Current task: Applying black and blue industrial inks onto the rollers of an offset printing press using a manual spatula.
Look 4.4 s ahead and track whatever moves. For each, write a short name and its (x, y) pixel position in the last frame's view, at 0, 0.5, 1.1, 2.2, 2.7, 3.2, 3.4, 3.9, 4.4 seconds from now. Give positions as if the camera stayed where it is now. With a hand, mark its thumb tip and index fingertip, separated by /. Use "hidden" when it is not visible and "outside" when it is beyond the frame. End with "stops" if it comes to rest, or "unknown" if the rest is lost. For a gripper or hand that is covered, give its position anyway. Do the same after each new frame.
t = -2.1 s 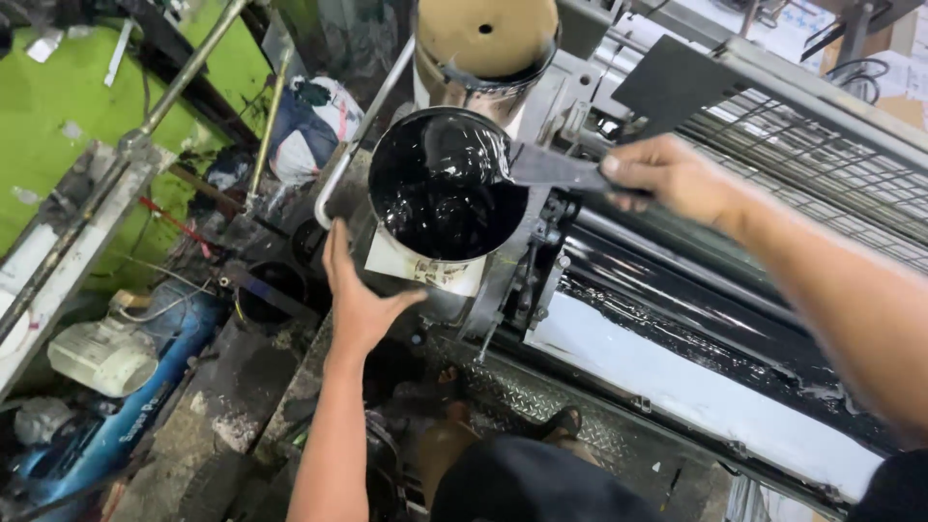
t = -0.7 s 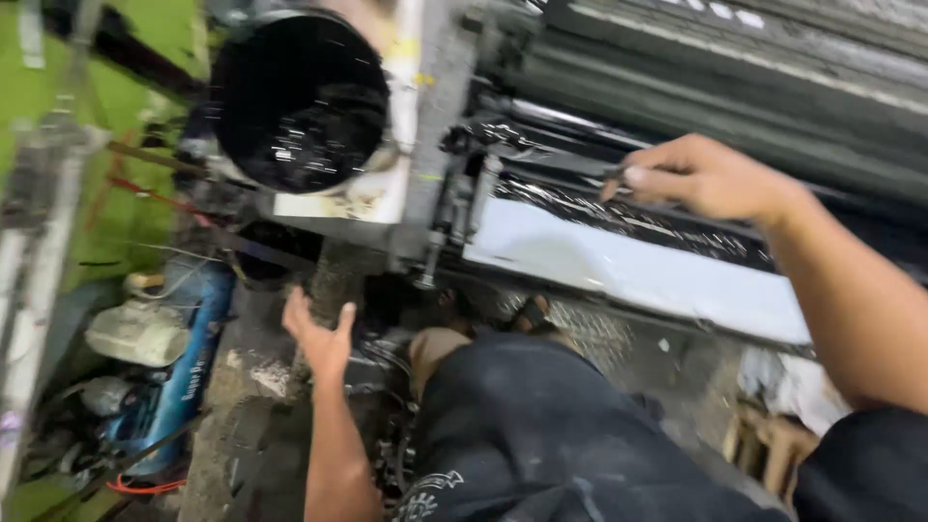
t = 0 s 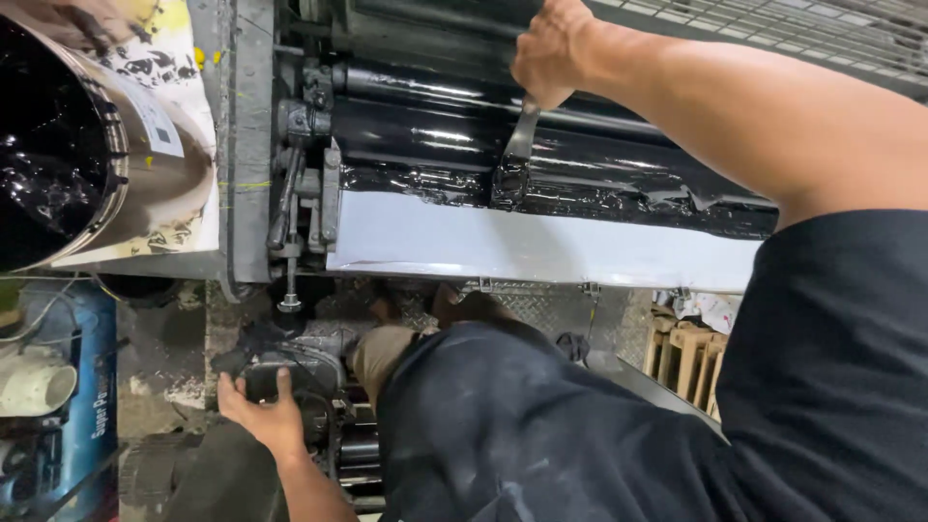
metal ink spatula: (521, 142) (556, 131) (621, 122) (18, 150) (88, 133) (201, 105) (163, 166) (122, 126) (508, 207)
left hand: (288, 368)/(225, 367) (278, 353)/(214, 352) (197, 292)/(79, 286) (149, 233)/outside (160, 242)/outside (157, 292)/outside (163, 307)/(19, 295) (197, 327)/(84, 318) (245, 330)/(187, 328)
right hand: (540, 106)/(559, 83) (612, 91)/(648, 67) (694, 143)/(696, 157) (8, 112)/(12, 80) (95, 64)/(109, 62) (279, 95)/(307, 141) (249, 160)/(285, 235) (241, 136)/(251, 105) (512, 229)/(508, 204)

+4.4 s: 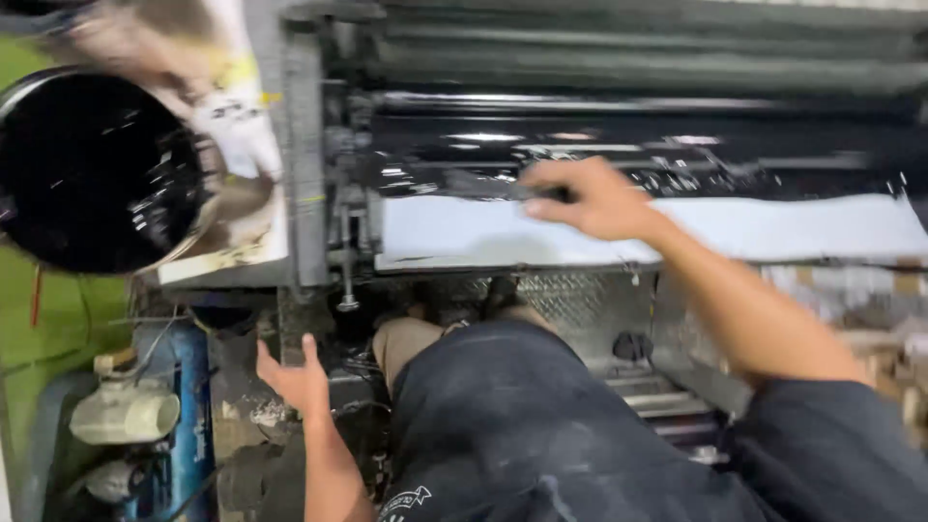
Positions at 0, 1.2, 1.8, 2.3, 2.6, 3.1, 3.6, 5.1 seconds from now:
metal ink spatula: (525, 188) (626, 117) (582, 194) (687, 196) (774, 190) (891, 188) outside hidden
left hand: (309, 338)/(261, 339) (308, 347)/(263, 349) (308, 324)/(272, 319) (300, 306)/(280, 302) (352, 310)/(321, 314) (390, 307)/(361, 302) (415, 298)/(389, 294) (309, 353)/(278, 348)
right hand: (530, 207)/(525, 187) (662, 65)/(673, 58) (631, 213)/(652, 225) (720, 218)/(737, 236) (813, 208)/(826, 224) outside outside (490, 139)/(506, 145)

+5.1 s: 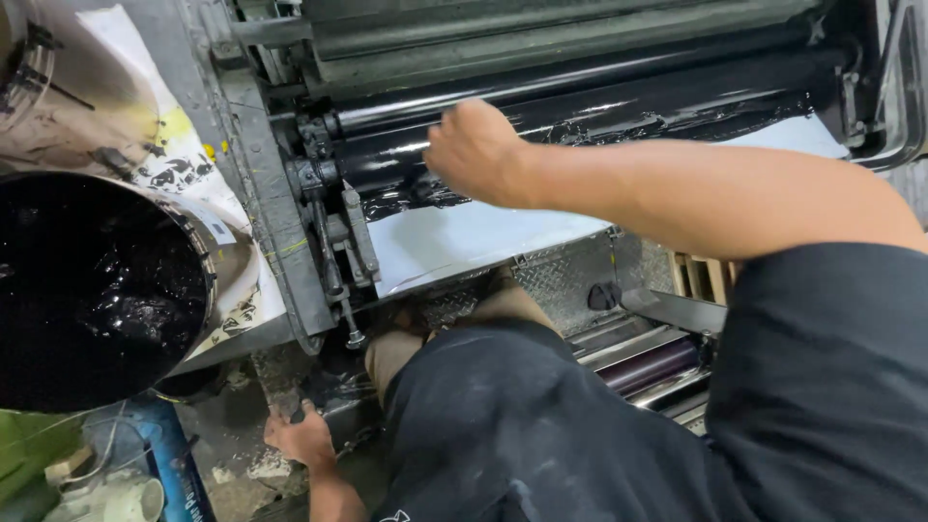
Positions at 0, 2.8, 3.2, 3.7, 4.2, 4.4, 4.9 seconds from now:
metal ink spatula: hidden (761, 57) (695, 58) (770, 44) (563, 36) (225, 248) hidden
left hand: (308, 402)/(274, 406) (395, 334)/(367, 338) (392, 377)/(364, 387) (391, 340)/(361, 345) (370, 352)/(338, 356) (372, 359)/(346, 358) (490, 342)/(475, 315)
right hand: (462, 155)/(478, 157) (801, 14)/outside (724, 28)/(729, 17) (825, 26)/(836, 15) (647, 96)/(640, 52) (364, 206)/(331, 173) (224, 341)/(188, 323)

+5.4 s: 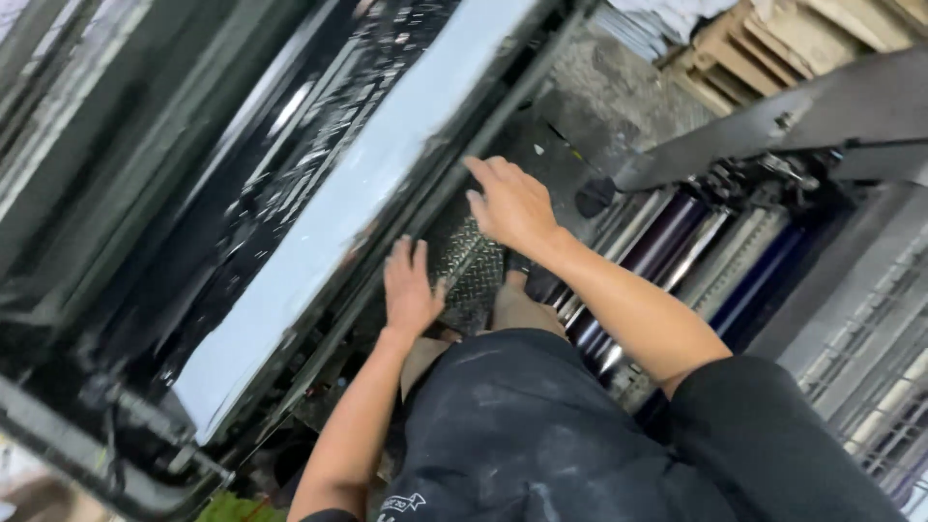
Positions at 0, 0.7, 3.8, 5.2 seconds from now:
hinged metal safety grille: hidden (478, 149) outside hidden
left hand: (443, 283)/(428, 246) (422, 246)/(394, 233) unknown
right hand: (468, 196)/(461, 158) (572, 135)/(589, 94) outside outside

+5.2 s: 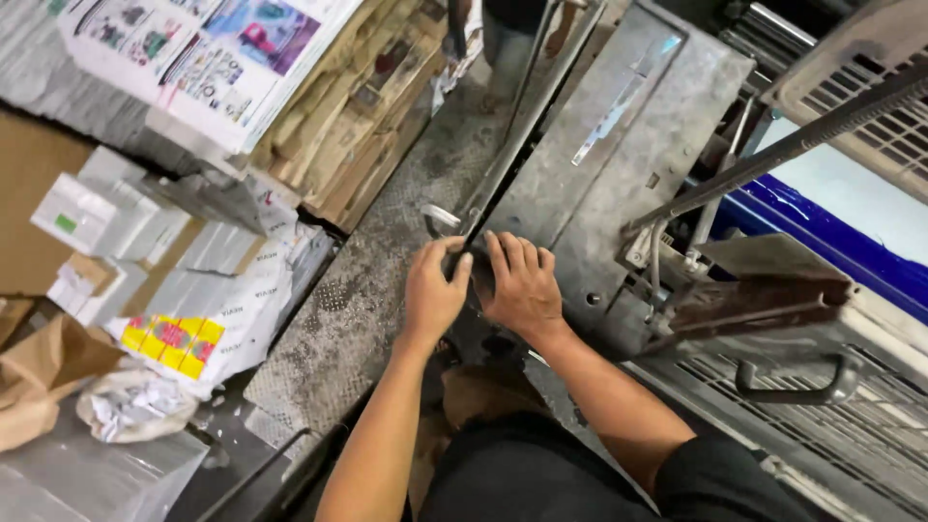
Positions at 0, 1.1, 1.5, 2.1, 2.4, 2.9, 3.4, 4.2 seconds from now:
left hand: (464, 252)/(456, 235) (475, 363)/(476, 341) (475, 390)/(473, 376) (600, 476)/(581, 475) (707, 497)/(679, 489) outside (667, 485)/(637, 483) (413, 224)/(412, 219)
right hand: (477, 269)/(491, 227) (486, 259)/(493, 235) (488, 264)/(492, 238) (578, 420)/(570, 396) (734, 516)/(722, 496) outside (692, 478)/(681, 466) (493, 264)/(516, 235)

